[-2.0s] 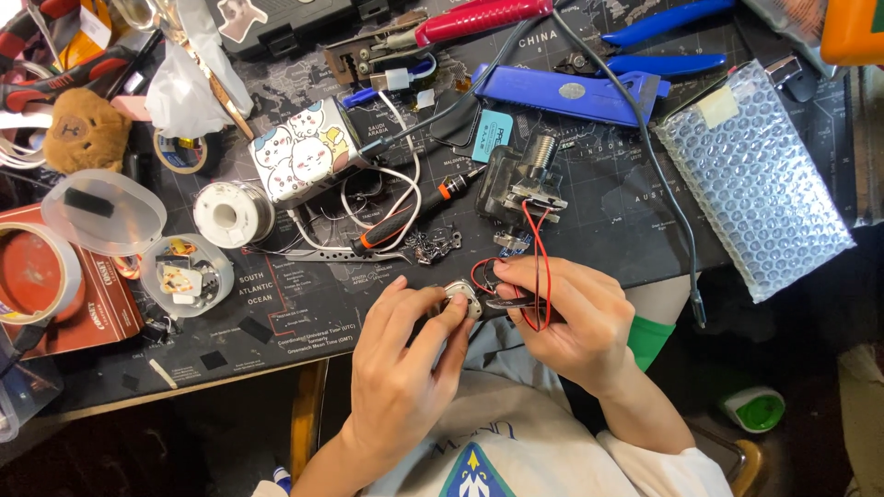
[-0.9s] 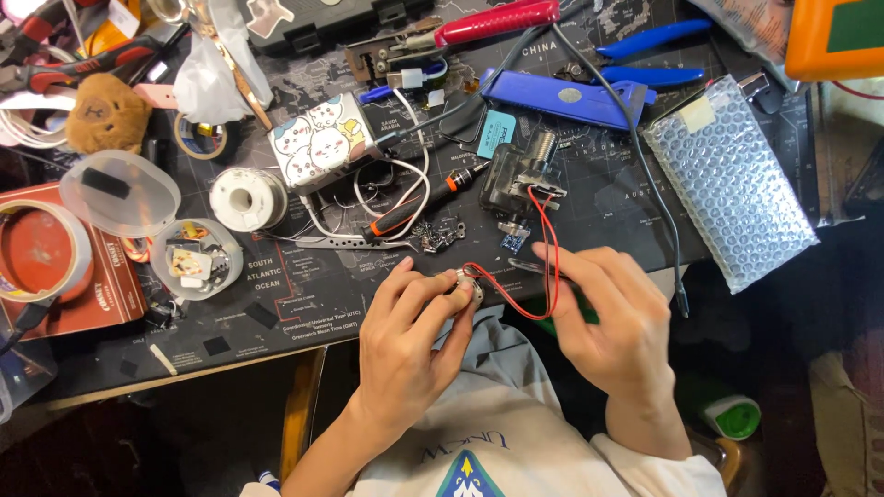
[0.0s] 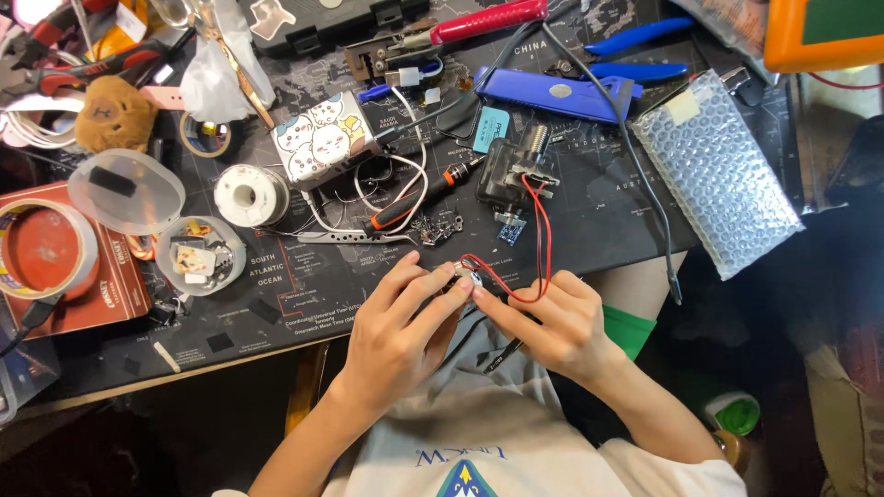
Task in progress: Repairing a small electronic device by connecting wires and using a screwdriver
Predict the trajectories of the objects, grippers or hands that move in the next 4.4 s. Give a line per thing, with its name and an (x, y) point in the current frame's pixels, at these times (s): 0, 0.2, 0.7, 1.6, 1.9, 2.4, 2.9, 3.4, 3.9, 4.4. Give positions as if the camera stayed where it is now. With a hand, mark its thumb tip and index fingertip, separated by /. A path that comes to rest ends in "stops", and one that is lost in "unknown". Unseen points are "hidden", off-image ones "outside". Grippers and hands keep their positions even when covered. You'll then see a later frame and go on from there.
straight black tweezers: (504, 353) (500, 345) (496, 348) (498, 350) (492, 348) (494, 350) (545, 357) (561, 336) (549, 341) (523, 344)
left hand: (464, 291)/(473, 284) (463, 292)/(472, 281) (467, 300)/(461, 290) (450, 293)/(442, 283) (448, 289)/(444, 286) (444, 292)/(440, 279) (444, 293)/(438, 286) (460, 292)/(446, 274) (452, 293)/(446, 273) (449, 292)/(444, 271)
right hand: (499, 307)/(479, 296) (494, 309)/(479, 295) (489, 307)/(481, 294) (483, 300)/(472, 286) (486, 306)/(469, 284) (484, 299)/(468, 281) (519, 325)/(528, 294) (547, 306)/(547, 282) (535, 311)/(530, 291) (512, 312)/(507, 297)

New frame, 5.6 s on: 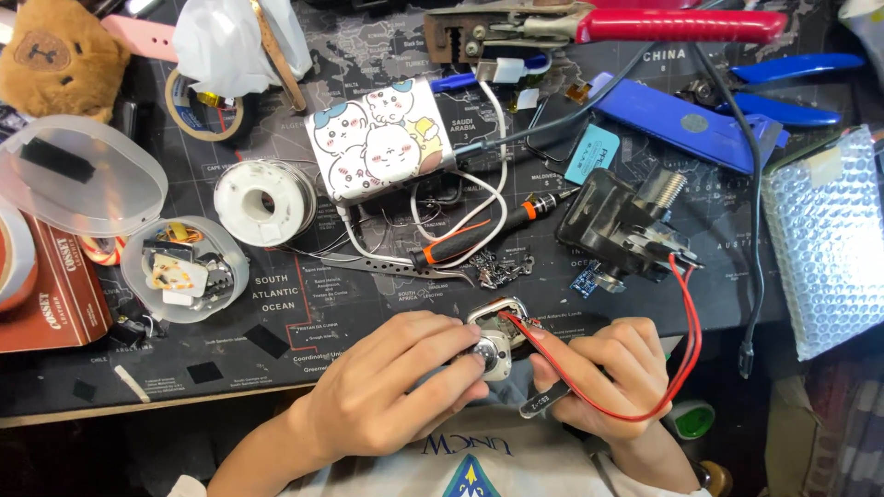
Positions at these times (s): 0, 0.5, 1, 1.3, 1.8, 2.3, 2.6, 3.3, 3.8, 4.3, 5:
small silver smartwatch body: (495, 341) (494, 346) (495, 346) (495, 347) (498, 344) (500, 341) (499, 338) (499, 329) (507, 329) (519, 326) (516, 331)
straight black tweezers: (550, 396) (536, 398) (532, 405) (529, 409) (533, 404) (537, 400) (550, 395) (544, 398) (541, 399) (544, 405) (547, 405)
red and black wire leads: (663, 400) (666, 398) (662, 402) (666, 394) (671, 384) (678, 388) (705, 390) (678, 399) (645, 399) (628, 396) (640, 395)
left hand: (482, 390)/(473, 361) (483, 393)/(465, 369) (489, 393)/(474, 369) (485, 395)/(476, 371) (485, 397)/(477, 370) (499, 384)/(482, 363) (486, 376)/(471, 359) (493, 366)/(477, 345) (500, 375)/(494, 346) (513, 362)/(511, 337) (516, 373)/(518, 350)
right hand: (541, 356)/(538, 340) (524, 365)/(521, 345) (525, 361)/(516, 349) (523, 371)/(516, 349) (524, 366)/(516, 347) (532, 361)/(530, 335) (545, 351)/(552, 342) (538, 352)/(541, 335) (543, 361)/(531, 331) (546, 365)/(536, 331) (552, 353)/(539, 332)

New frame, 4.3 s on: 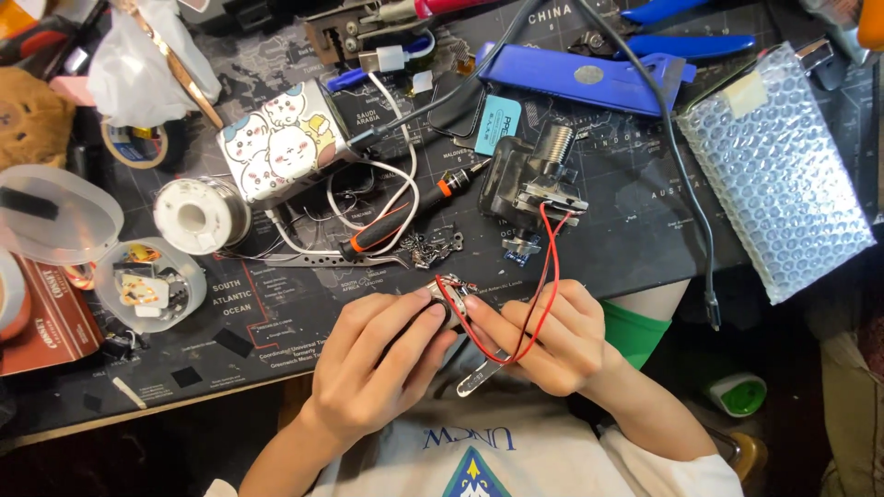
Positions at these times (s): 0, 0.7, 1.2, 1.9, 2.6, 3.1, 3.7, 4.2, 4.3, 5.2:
straight black tweezers: (482, 374) (487, 374) (477, 347) (488, 350) (495, 351) (510, 339) (490, 350) stops
red and black wire leads: (525, 348) (536, 336) stops
left hand: (446, 334)/(437, 310) (448, 345)/(444, 322) (451, 343)/(442, 318) (448, 340)/(436, 313) (445, 331)/(438, 306) (442, 333)/(445, 307) (452, 337)/(435, 325) (449, 327)/(456, 306) stops
right hand: (481, 335)/(471, 303) (488, 323)/(471, 303) (475, 310)/(480, 274) (476, 283)/(476, 269) (476, 305)/(474, 294) (473, 299)/(478, 271) (483, 294)/(488, 287) (493, 298)/(498, 296) (493, 298)/(499, 296) (486, 297)/(490, 278)

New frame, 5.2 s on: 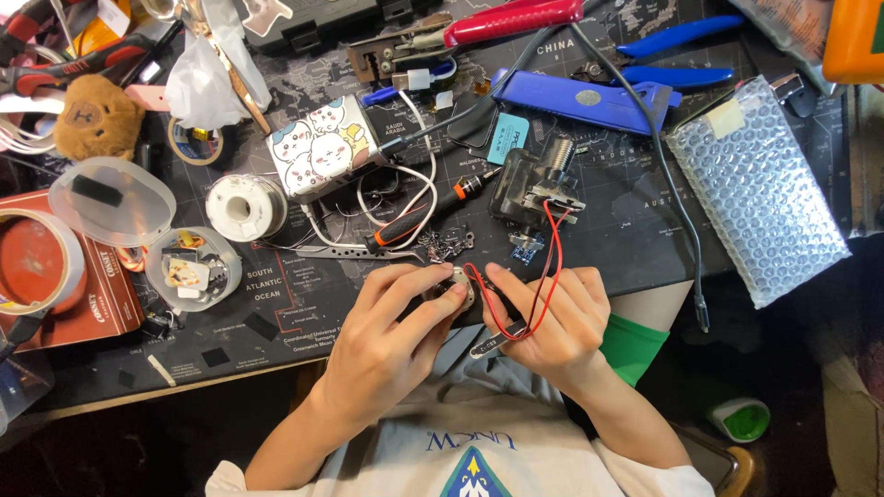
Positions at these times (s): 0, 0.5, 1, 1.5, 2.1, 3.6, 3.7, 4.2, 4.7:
small silver smartwatch body: (459, 289) (458, 287) (453, 290) (440, 337) (446, 342) (407, 330) (398, 333) (403, 324) (409, 317)
straight black tweezers: (496, 340) (490, 370) (476, 351) (562, 396) hidden hidden hidden (607, 273) (607, 273)
cartoon-printed power bank: (323, 148) (323, 148) (323, 148) (323, 148) (323, 148) (323, 148) (323, 148) (276, 165) (220, 137)
left hand: (454, 306)/(460, 290) (458, 309)/(453, 297) (440, 316)/(449, 300) (448, 350)/(446, 323) (459, 353)/(455, 335) (438, 352)/(425, 327) (433, 366)/(423, 326) (431, 350)/(422, 323) (434, 350)/(424, 320)
right hand: (489, 287)/(493, 271) (481, 321)/(467, 303) (472, 323)/(469, 309) (521, 385)/(535, 314) (555, 288)/(584, 218) (355, 318)/(321, 310) (308, 235)/(285, 224) (351, 187)/(348, 150) (420, 183)/(427, 183)

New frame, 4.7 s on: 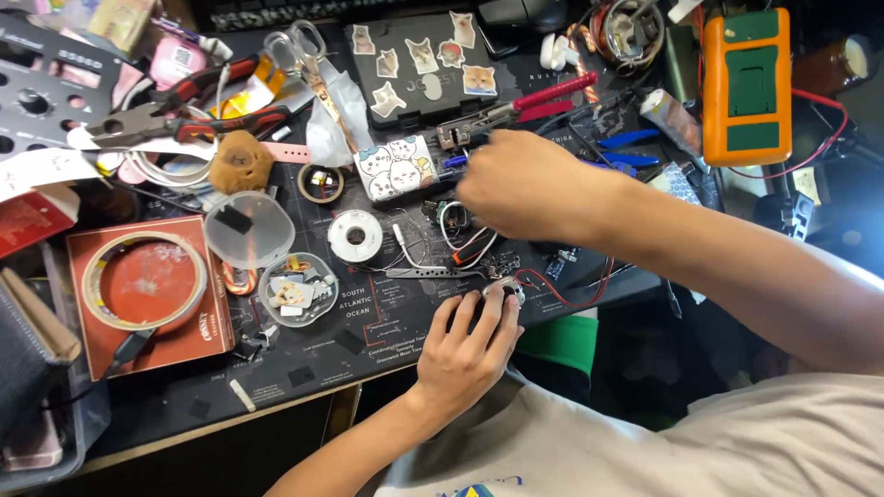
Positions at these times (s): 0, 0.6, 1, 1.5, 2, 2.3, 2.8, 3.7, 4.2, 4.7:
orange and black screwdriver: (474, 247) (452, 239) (569, 172) (684, 288) (752, 357) (752, 359) (649, 343) (627, 374) (691, 381) (683, 344)
left hand: (519, 324)/(512, 299) (519, 326)/(511, 298) (525, 324)/(511, 294) (491, 290)/(493, 273) (480, 249)/(473, 256) (469, 249)/(465, 255) (473, 241)/(463, 251) (495, 242)/(486, 243) (440, 235)/(448, 236) (433, 235)/(442, 244)
right hand: (490, 207)/(496, 206) (496, 214)/(494, 208) (592, 180)/(551, 140) unknown

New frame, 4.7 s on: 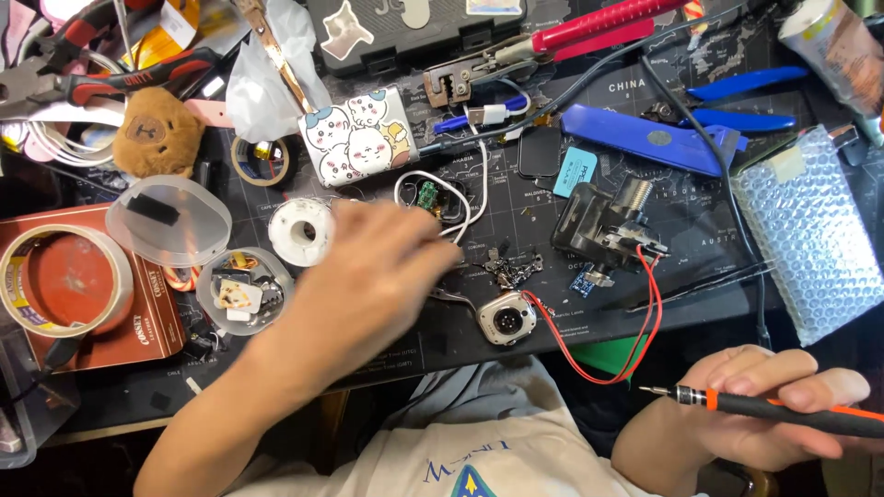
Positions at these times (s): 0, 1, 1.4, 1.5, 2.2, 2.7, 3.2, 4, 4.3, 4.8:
orange and black screwdriver: (773, 409) (800, 410) (668, 428) (627, 414) (571, 388) (576, 386) (572, 388) (590, 428) (559, 392) (520, 358)
left hand: (424, 245)/(437, 257) (447, 293)/(428, 303) (464, 364)/(454, 355) (462, 354)/(460, 351) (477, 347)/(461, 348) (477, 352)/(463, 347) (475, 352)/(461, 349) (529, 393)/(528, 344) (536, 395)/(526, 338) (509, 390)/(519, 346)
right hand: (835, 454)/(802, 401) (859, 466)/(825, 393) (686, 476)/(830, 490) (620, 443)/(771, 471) (668, 432)/(566, 372) (682, 437)/(568, 374) (648, 431)/(575, 371) (558, 446)/(668, 495) (534, 401)/(614, 449) (501, 364)/(546, 381)

